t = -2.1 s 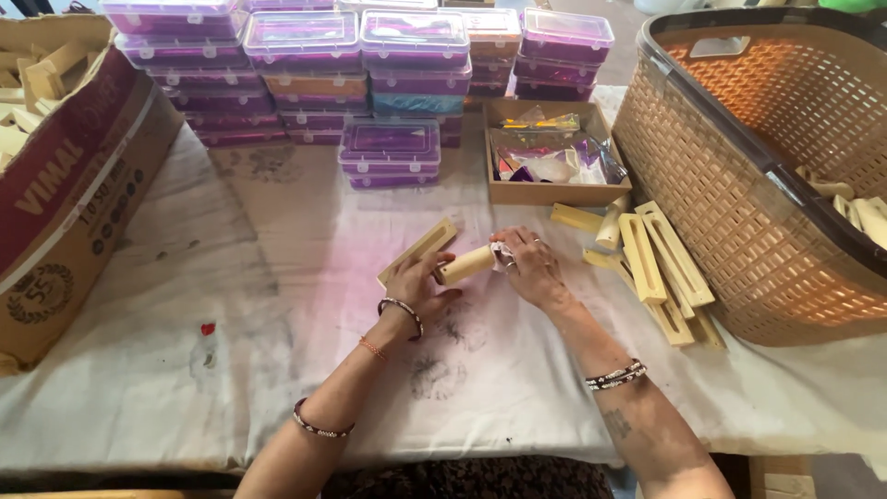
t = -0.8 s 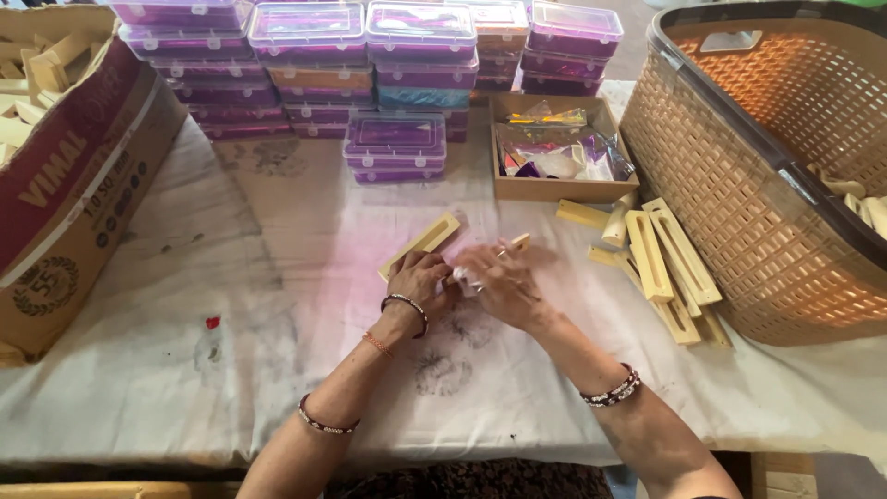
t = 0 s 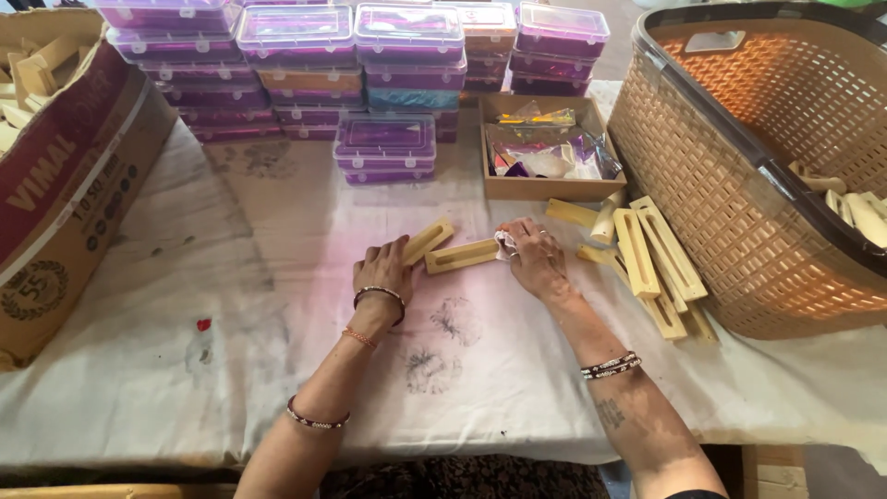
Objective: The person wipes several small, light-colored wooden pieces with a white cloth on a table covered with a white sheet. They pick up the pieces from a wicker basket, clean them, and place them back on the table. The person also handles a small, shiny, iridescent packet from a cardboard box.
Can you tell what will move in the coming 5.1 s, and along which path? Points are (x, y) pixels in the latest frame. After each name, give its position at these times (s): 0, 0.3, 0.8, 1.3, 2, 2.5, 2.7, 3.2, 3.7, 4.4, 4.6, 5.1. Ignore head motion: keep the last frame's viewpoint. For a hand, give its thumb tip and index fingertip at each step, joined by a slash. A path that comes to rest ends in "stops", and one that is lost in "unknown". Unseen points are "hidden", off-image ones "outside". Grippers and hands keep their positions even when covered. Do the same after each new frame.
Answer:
slotted light wooden piece: (468, 254) (467, 254) (468, 260) (433, 251) (385, 239) (377, 247) (341, 253) (339, 261) stops
slotted light wooden piece: (417, 247) (420, 225) (448, 253) (457, 265) (462, 229) (448, 230) (441, 245) (466, 254) (483, 266) (479, 262) (470, 265) (471, 262)
white cloth: (506, 245) (506, 245) (501, 245) (472, 264) (501, 250) (486, 260) (491, 257) (510, 247) (459, 273) (462, 270) (477, 266) (464, 271)
left hand: (414, 268)/(405, 236) (410, 255)/(403, 223) (436, 281)/(434, 243) (442, 286)/(433, 231) (380, 262)/(368, 242) (406, 265)/(411, 246) (373, 257)/(375, 239) (435, 285)/(427, 261) (439, 287)/(438, 273) (437, 265)/(435, 247) (434, 266)/(440, 253) (447, 280)/(437, 279)
right hand: (514, 250)/(502, 232) (507, 249)/(500, 231) (506, 245)/(501, 226) (474, 265)/(462, 246) (511, 256)/(496, 235) (484, 264)/(477, 244) (497, 262)/(481, 247) (521, 248)/(502, 236) (456, 281)/(450, 261) (458, 269)/(461, 250) (466, 275)/(469, 250) (462, 262)/(460, 246)

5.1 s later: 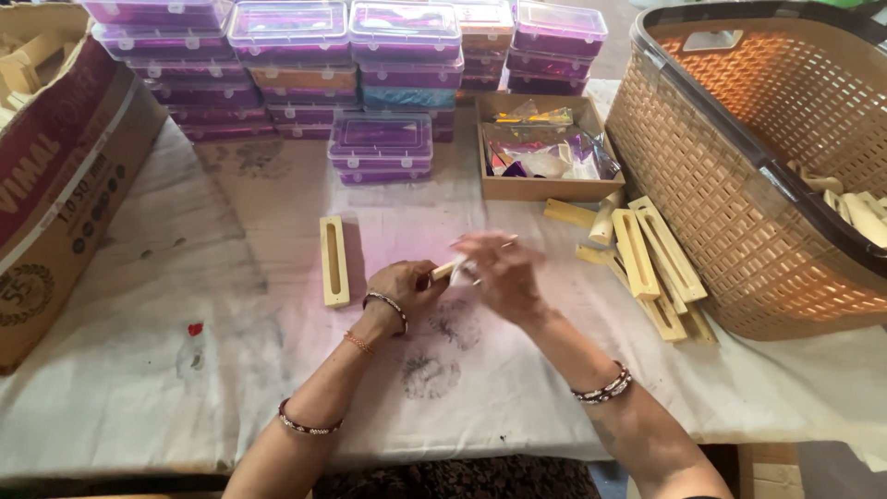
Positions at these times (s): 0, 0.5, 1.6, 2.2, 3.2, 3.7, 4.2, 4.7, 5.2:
white cloth: (462, 269) (517, 241) (498, 244) (503, 243) (481, 256) (511, 245) (467, 266) (475, 262) (510, 246)
left hand: (444, 278)/(434, 277) (442, 285)/(435, 279) (436, 282)/(434, 262) (434, 275)/(433, 262) (444, 276)/(434, 273) (442, 276)/(433, 277) (438, 268)/(438, 251) (443, 276)/(432, 253) (443, 280)/(431, 258)
right hand: (460, 260)/(458, 244) (513, 233)/(510, 226) (504, 241)/(497, 227) (505, 237)/(500, 228) (482, 248)/(477, 235) (512, 242)/(508, 233) (467, 278)/(457, 249) (484, 259)/(470, 235) (511, 241)/(506, 231)

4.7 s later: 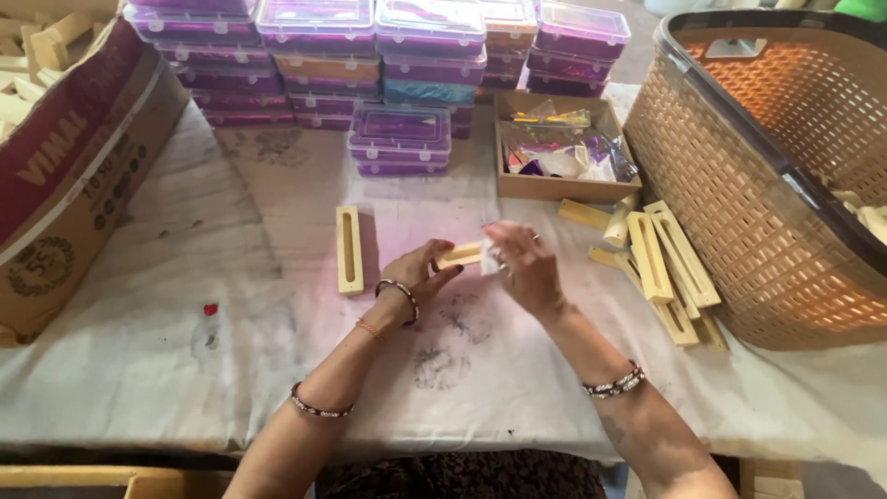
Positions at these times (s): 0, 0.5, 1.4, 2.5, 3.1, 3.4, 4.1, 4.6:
slotted light wooden piece: (349, 249) (349, 249) (349, 249) (349, 243) (457, 255) (467, 260) (465, 255) (468, 251)
white cloth: (491, 256) (526, 244) (500, 248) (501, 256) (506, 250) (482, 260) (475, 257) (511, 242)
left hand: (457, 269)/(447, 246) (457, 274)/(445, 251) (459, 270)/(446, 251) (369, 254)/(352, 217) (452, 275)/(454, 246) (460, 286)/(462, 269) (454, 289)/(456, 267) (447, 282)/(449, 261)
right hand: (500, 254)/(487, 230) (527, 238)/(523, 228) (506, 239)/(501, 223) (499, 257)/(492, 238) (503, 247)/(502, 232) (483, 255)/(481, 229) (469, 267)/(469, 244) (507, 235)/(510, 231)

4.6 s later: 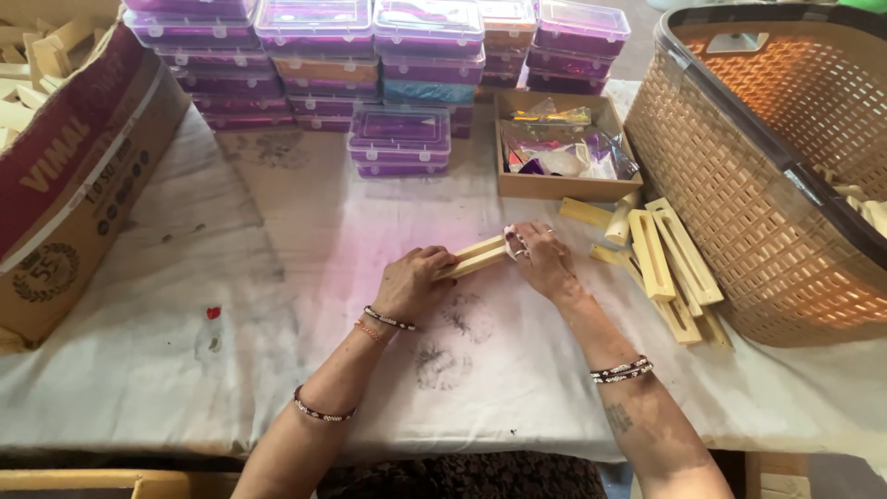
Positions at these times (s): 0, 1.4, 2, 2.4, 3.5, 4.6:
slotted light wooden piece: (471, 252) (494, 256) (485, 248) (477, 249) (462, 246) (464, 262)
white cloth: (514, 243) (466, 271) (562, 214) (561, 233) stops
left hand: (451, 284)/(452, 263) (457, 293)/(453, 272) (446, 276)/(450, 259) (442, 277)/(450, 256) (453, 283)/(420, 213) (453, 279)/(459, 248)
right hand: (510, 235)/(513, 231) (469, 277)/(461, 254) (545, 221)/(543, 205) (513, 252)/(504, 225) (502, 254)/(496, 238) (487, 275)/(473, 250)

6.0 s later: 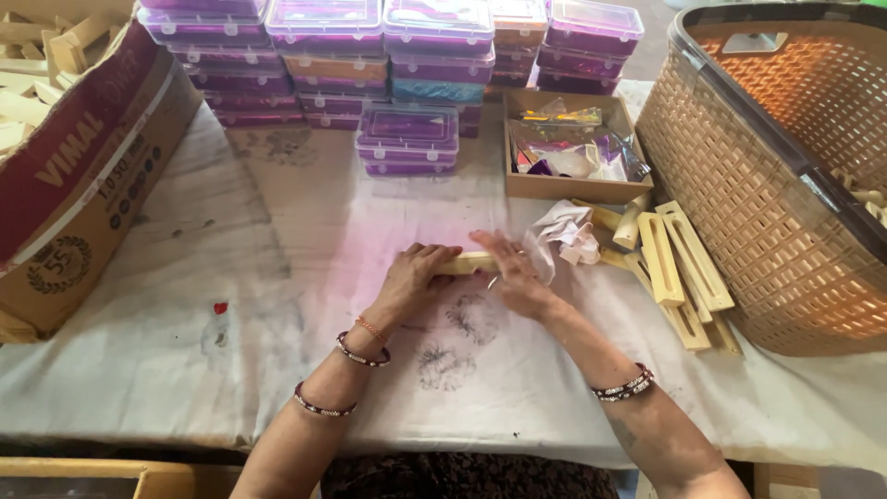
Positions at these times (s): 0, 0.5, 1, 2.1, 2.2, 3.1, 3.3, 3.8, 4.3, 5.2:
slotted light wooden piece: (467, 261) (465, 259) (466, 253) (457, 246) stops
left hand: (448, 279)/(458, 250) (451, 278)/(457, 248) (451, 274)/(458, 243) (474, 282)/(473, 273) (474, 282)/(473, 273) (464, 296)/(467, 280) (465, 295)/(471, 284) (462, 302)/(473, 289) (462, 294)/(473, 282) (469, 284)/(460, 285)
right hand: (491, 275)/(473, 237) (489, 274)/(473, 248) (485, 267)/(474, 242) (451, 312)/(437, 302) (454, 311)/(439, 299) (451, 311)/(437, 298) (450, 312)/(437, 306) (446, 314)/(436, 305) (453, 309)/(437, 301) (457, 310)/(443, 307)

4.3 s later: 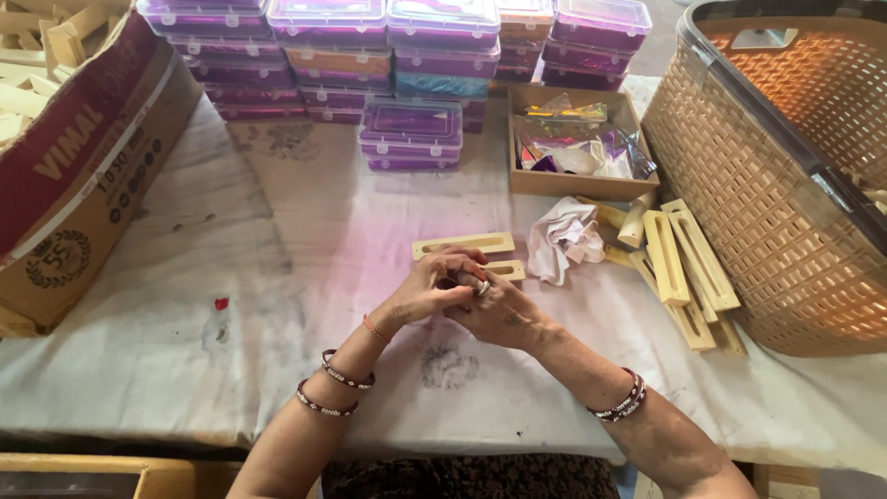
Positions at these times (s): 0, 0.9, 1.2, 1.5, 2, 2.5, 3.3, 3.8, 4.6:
left hand: (469, 294)/(480, 281) (476, 284)/(467, 284) (472, 292)/(468, 286) (467, 297)/(471, 284) (473, 284)/(474, 282) (471, 283)/(468, 284) (468, 283)/(468, 284) (464, 263)/(466, 253) (467, 270)/(467, 263)
right hand: (460, 308)/(444, 300) (463, 309)/(449, 306) (461, 307)/(446, 294) (463, 306)/(448, 292) (459, 309)/(445, 302) (459, 310)/(448, 307) (456, 310)/(447, 307) (470, 287)/(471, 282) (602, 145)/(598, 139)

